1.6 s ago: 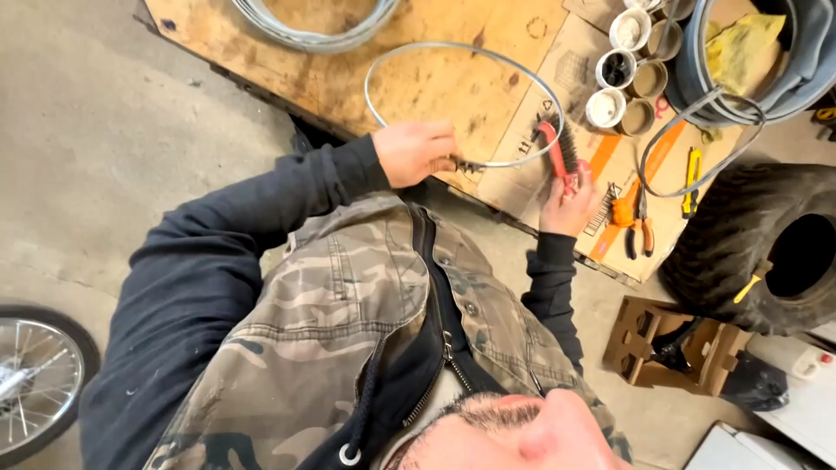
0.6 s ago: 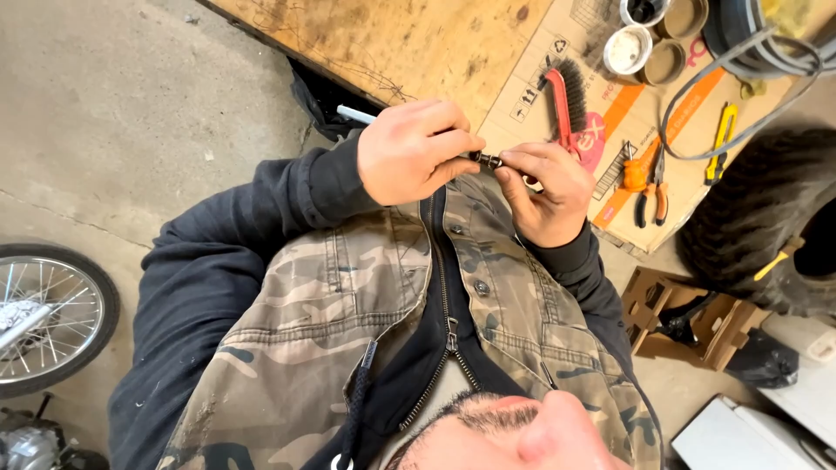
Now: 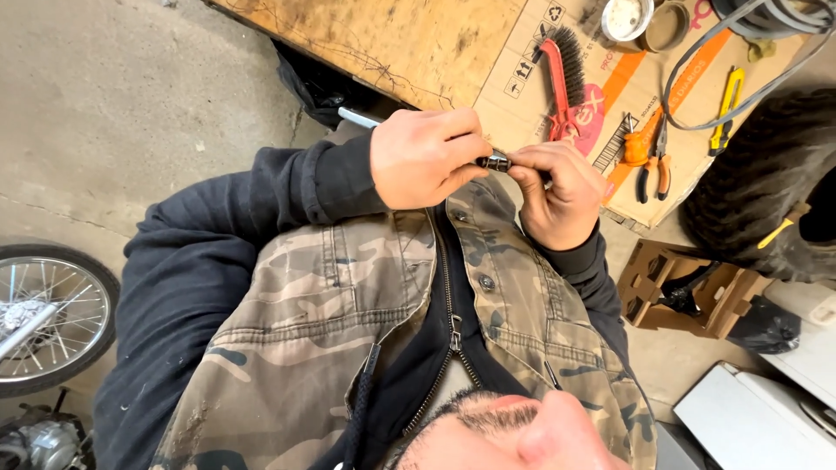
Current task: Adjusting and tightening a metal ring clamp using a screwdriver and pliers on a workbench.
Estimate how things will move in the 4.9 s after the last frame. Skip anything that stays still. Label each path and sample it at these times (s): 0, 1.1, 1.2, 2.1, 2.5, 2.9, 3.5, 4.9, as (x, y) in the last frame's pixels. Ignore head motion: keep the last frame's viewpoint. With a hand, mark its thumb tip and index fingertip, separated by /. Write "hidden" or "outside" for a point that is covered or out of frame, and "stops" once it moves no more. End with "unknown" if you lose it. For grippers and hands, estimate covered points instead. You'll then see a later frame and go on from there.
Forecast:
thin metal ring clamp: (460, 151) (450, 141) (445, 140) (435, 139) (437, 140) (437, 138) (432, 141) (436, 147)
left hand: (482, 176)/(481, 156) (465, 164)/(467, 149) (459, 162)/(461, 145) (449, 167)/(448, 149) (453, 168)/(450, 152) (453, 167)/(452, 147) (439, 167)/(455, 168) (443, 180)/(433, 193)
right hand: (508, 161)/(518, 156) (485, 153)/(500, 143) (479, 153)/(494, 145) (478, 178)/(485, 169) (474, 170)/(476, 150) (466, 171)/(478, 158) (466, 167)/(472, 158) (457, 187)/(463, 174)

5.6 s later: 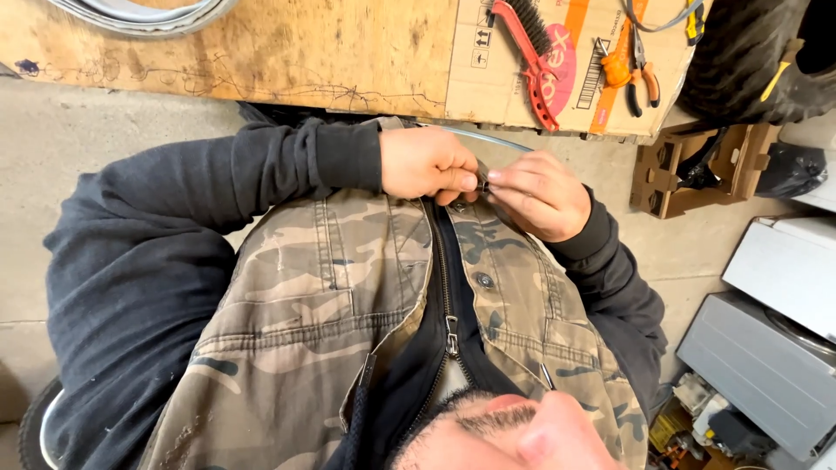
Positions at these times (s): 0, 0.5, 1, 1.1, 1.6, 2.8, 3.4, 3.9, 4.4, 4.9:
thin metal ring clamp: (457, 157) (460, 158) (459, 159) (459, 160) (458, 158) (461, 159) (462, 158) (469, 158) (470, 164) (477, 160)
left hand: (473, 185)/(467, 200) (475, 186)/(470, 197) (474, 188)/(467, 199) (473, 190)/(467, 201) (474, 190)/(467, 199) (474, 193)/(469, 200) (476, 190)/(472, 196) (481, 191)/(490, 169) (485, 200)/(495, 180) (492, 208)/(501, 177)
right hand: (493, 193)/(496, 183) (500, 186)/(502, 175) (494, 192)/(499, 184) (497, 195)/(500, 186) (497, 196)/(502, 180) (503, 204)/(507, 187) (498, 206)/(502, 190) (517, 181)/(520, 170) (520, 199)/(507, 185) (515, 181)/(524, 172)

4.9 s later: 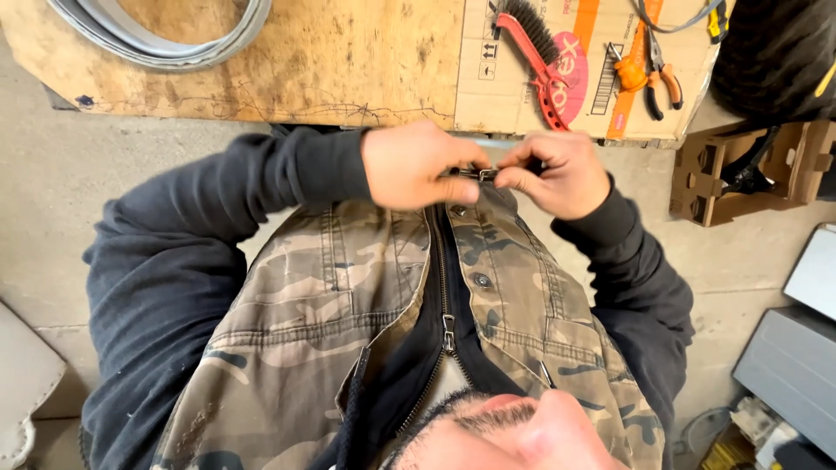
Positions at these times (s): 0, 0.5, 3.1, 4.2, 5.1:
thin metal ring clamp: (460, 157) (440, 53) (508, 42) outside (479, 11)
green spray can: hidden hidden hidden (553, 155) (576, 97)
left hand: (473, 199)/(484, 172) (422, 54)/(454, 56) unknown
right hand: (498, 176)/(508, 167) (678, 75)/(693, 71) (566, 126)/(570, 127) (572, 144)/(609, 104) (548, 107)/(594, 54)

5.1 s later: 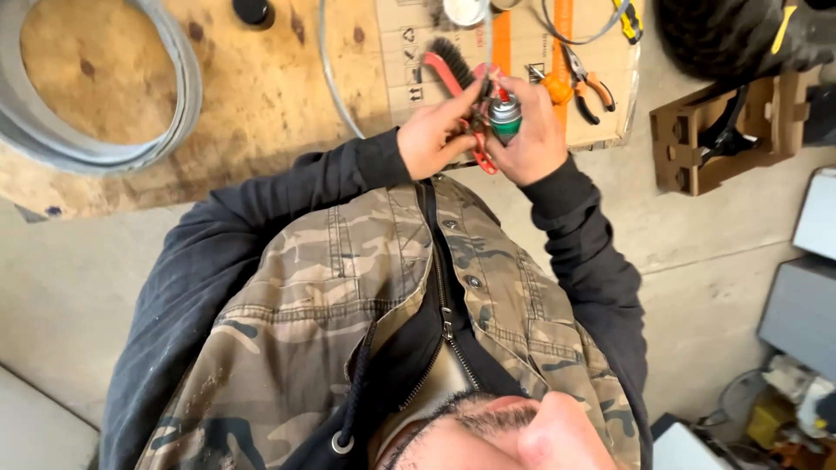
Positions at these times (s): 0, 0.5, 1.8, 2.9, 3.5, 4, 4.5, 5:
thin metal ring clamp: (406, 59) (412, 188) (472, 61) (475, 64) (479, 64) stops
green spray can: (504, 115) (520, 135) (529, 124) (532, 127) stops
left hand: (472, 139)/(478, 73) (481, 131)/(494, 67) (493, 133)/(521, 75) (494, 134)/(523, 78) (501, 136)/(507, 120) (502, 138)/(499, 128) stops
right hand: (484, 127)/(508, 77) (494, 134)/(524, 73) (513, 129)/(532, 92) (515, 131)/(533, 97) stops

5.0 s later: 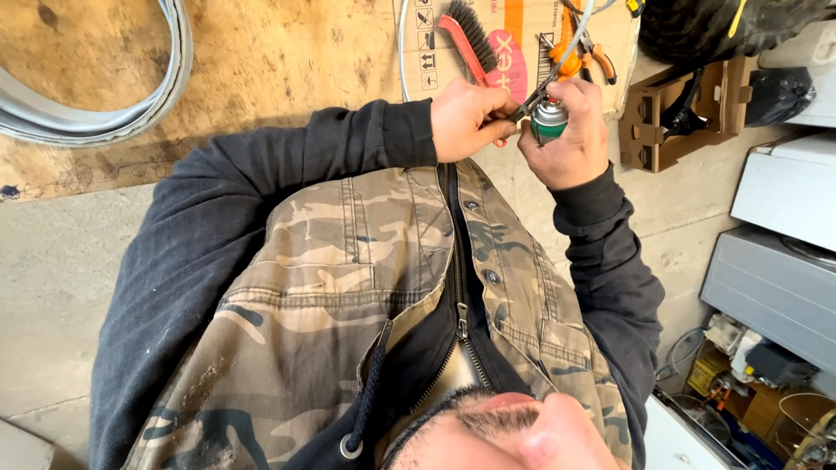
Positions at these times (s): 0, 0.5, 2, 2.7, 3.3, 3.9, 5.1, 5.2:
thin metal ring clamp: (495, 46) (496, 46) (497, 47) (496, 44) (377, 126) (243, 219) (257, 171) (269, 169)
green spray can: (549, 121) (556, 124) (564, 123) (600, 113) (518, 15) outside hidden hidden
left hand: (511, 127)/(510, 118) (512, 126)/(511, 119) (513, 127)/(513, 116) (504, 120)/(508, 104) (329, 208)/(345, 189) (239, 259)/(232, 239) (235, 238)/(231, 212) (232, 240)/(233, 214)
right hand: (527, 124)/(556, 88) (535, 126)/(563, 91) (543, 121)/(574, 92) (557, 112)/(634, 79) (508, 22)/outside outside unknown

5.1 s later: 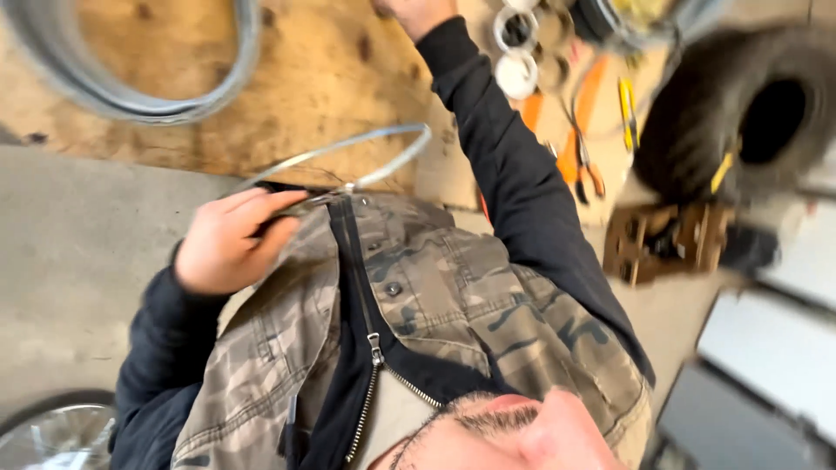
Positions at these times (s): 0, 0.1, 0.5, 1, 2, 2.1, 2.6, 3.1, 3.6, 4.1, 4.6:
thin metal ring clamp: (329, 170) (338, 171) (428, 134) (496, 128) (381, 231) (382, 227) (389, 222) stops
stubby orange screwdriver: (564, 162) (564, 162) (564, 165) (547, 271) (480, 285) (476, 282) (466, 270) (470, 274) stops
left hand: (292, 222)/(297, 199) (290, 224)/(297, 201) (324, 216)/(340, 198) (489, 215)/(494, 180) (385, 275)/(404, 244) (387, 275)/(409, 249) (394, 264)/(399, 245) stops

